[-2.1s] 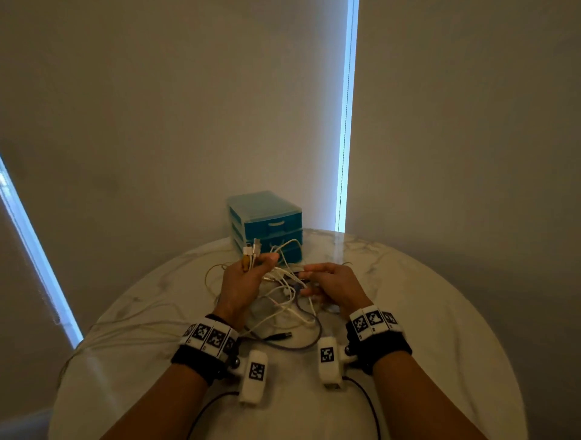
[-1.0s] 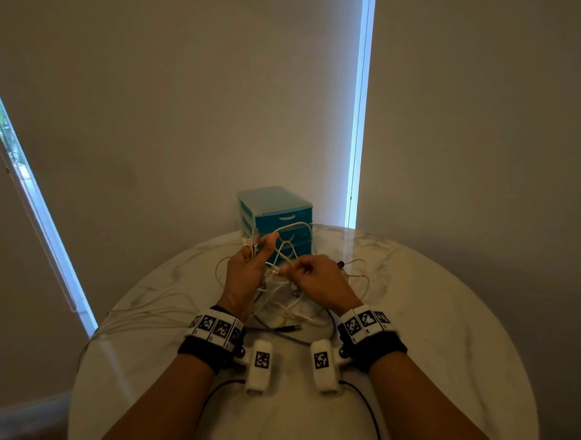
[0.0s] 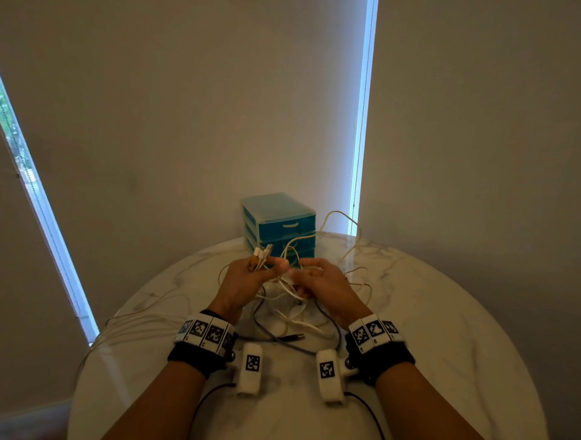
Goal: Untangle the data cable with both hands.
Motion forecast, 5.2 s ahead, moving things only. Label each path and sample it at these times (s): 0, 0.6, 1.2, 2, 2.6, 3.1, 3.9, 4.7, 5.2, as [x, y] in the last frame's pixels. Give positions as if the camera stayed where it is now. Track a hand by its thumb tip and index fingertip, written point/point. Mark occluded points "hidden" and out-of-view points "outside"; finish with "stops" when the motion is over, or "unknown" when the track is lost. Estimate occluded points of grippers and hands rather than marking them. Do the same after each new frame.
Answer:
left hand: [284, 263]/[282, 262] [286, 260]/[286, 256] [278, 271]/[275, 262] [266, 262]/[264, 254] [275, 265]/[272, 264] [278, 250]/[276, 251] [258, 231]/[257, 232] [283, 266]/[272, 249] [278, 244]/[277, 248]
right hand: [291, 273]/[299, 264] [284, 272]/[283, 272] [340, 241]/[334, 243] [332, 246]/[321, 248] [330, 245]/[319, 244] [302, 256]/[298, 246] [312, 254]/[313, 237] [346, 229]/[325, 230] [296, 253]/[292, 251]

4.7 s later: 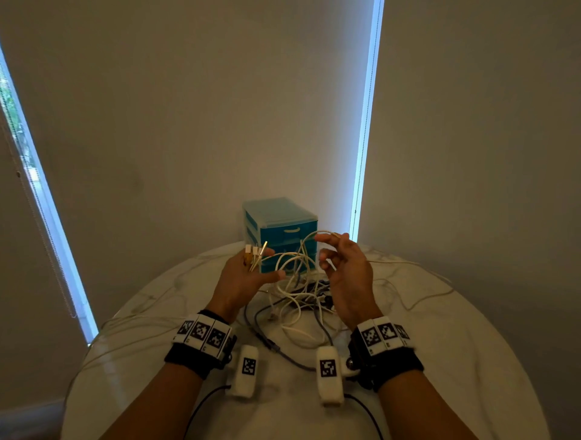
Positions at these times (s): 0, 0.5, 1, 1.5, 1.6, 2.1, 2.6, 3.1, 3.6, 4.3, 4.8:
tangled bunch of data cables: [296, 292] [289, 302] [285, 303] [287, 296] [287, 296] [284, 304] [290, 298] [290, 300] [291, 313] [288, 300] [282, 306]
left hand: [284, 272]/[273, 254] [279, 249]/[278, 253] [282, 246]/[283, 241] [262, 259]/[260, 253] [269, 249]/[268, 249] [280, 243]/[282, 253] [189, 236]/[192, 237] [207, 215]/[214, 228] [311, 272]/[309, 269] [274, 267]/[273, 267] [254, 241]/[252, 253]
right hand: [348, 236]/[327, 236] [297, 258]/[293, 257] [278, 266]/[281, 264] [317, 253]/[309, 251] [317, 254]/[310, 251] [296, 254]/[290, 248] [365, 237]/[350, 242] [369, 238]/[336, 257] [333, 237]/[316, 231] [353, 241]/[317, 256] [299, 276]/[283, 275]

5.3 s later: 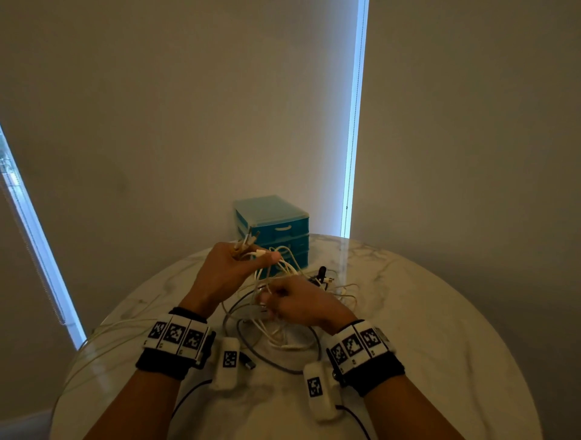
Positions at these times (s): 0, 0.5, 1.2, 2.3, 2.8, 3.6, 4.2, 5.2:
tangled bunch of data cables: [271, 304] [273, 294] [270, 297] [270, 305] [264, 306] [273, 300] [242, 307] [259, 303]
left hand: [276, 254]/[272, 255] [255, 240]/[247, 253] [247, 241]/[242, 248] [252, 268]/[249, 278] [258, 248]/[252, 255] [260, 262]/[259, 278] [113, 216]/[112, 229] [248, 264]/[244, 280]
right hand: [262, 295]/[258, 303] [299, 266]/[307, 287] [296, 271]/[308, 260] [315, 255]/[316, 259] [284, 243]/[262, 275] [311, 253]/[299, 253] [301, 175]/[301, 173] [245, 243]/[245, 235]

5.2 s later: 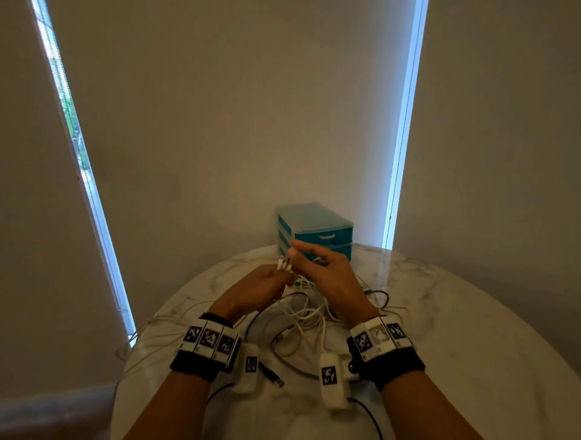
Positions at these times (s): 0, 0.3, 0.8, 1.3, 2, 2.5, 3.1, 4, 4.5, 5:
tangled bunch of data cables: [304, 313] [308, 313] [318, 312] [327, 301] [317, 299] [323, 306] [326, 302] [336, 303] [337, 310] [328, 308]
left hand: [294, 273]/[290, 289] [305, 272]/[299, 288] [304, 273]/[299, 291] [311, 263]/[306, 254] [303, 249]/[300, 257] [327, 256]/[327, 266] [321, 247]/[328, 258] [328, 263]/[327, 267] [318, 252]/[317, 259] [308, 246]/[312, 254]
right hand: [294, 251]/[293, 243] [307, 255]/[302, 254] [338, 303]/[334, 296] [365, 268]/[370, 260] [318, 314]/[313, 299] [318, 291]/[334, 279] [302, 308]/[308, 293] [374, 266]/[363, 260] [370, 259]/[359, 255] [312, 311]/[309, 298]

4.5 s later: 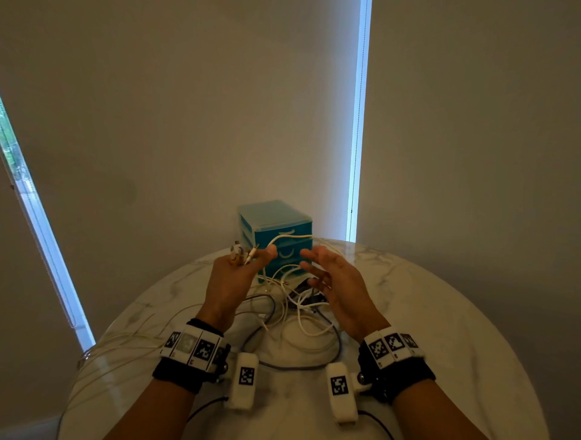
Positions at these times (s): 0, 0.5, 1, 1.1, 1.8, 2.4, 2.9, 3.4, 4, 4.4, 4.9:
left hand: [271, 246]/[272, 253] [261, 241]/[267, 249] [265, 243]/[276, 265] [271, 251]/[279, 270] [262, 237]/[258, 259] [277, 250]/[275, 267] [292, 293]/[289, 292] [296, 270]/[296, 255] [265, 240]/[268, 240] [285, 270]/[281, 257] [283, 274]/[266, 291]
right hand: [322, 250]/[313, 247] [268, 305]/[265, 292] [325, 240]/[318, 237] [360, 228]/[353, 221] [344, 225]/[316, 230] [331, 236]/[312, 251] [345, 237]/[326, 231] [338, 236]/[322, 223] [287, 278]/[291, 285] [316, 254]/[320, 260] [336, 236]/[330, 236]

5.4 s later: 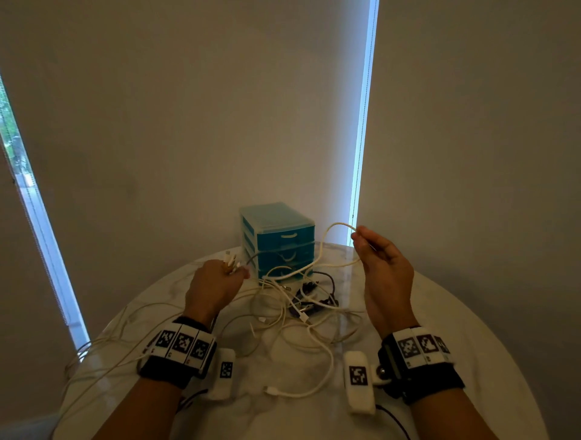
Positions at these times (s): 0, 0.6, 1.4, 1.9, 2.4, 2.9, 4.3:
tangled bunch of data cables: [295, 304] [295, 304] [276, 302] [270, 303] [289, 305] [286, 315] [278, 300]
left hand: [249, 269]/[241, 284] [273, 255]/[272, 260] [219, 228]/[227, 236] [236, 230]/[248, 240] [236, 226]/[237, 248] [268, 230]/[304, 250] [252, 245]/[241, 261]
right hand: [359, 243]/[365, 233] [341, 257]/[338, 248] [292, 303]/[298, 286] [273, 289]/[272, 293] [343, 243]/[338, 237] [278, 283]/[299, 262] [359, 181]/[341, 190]

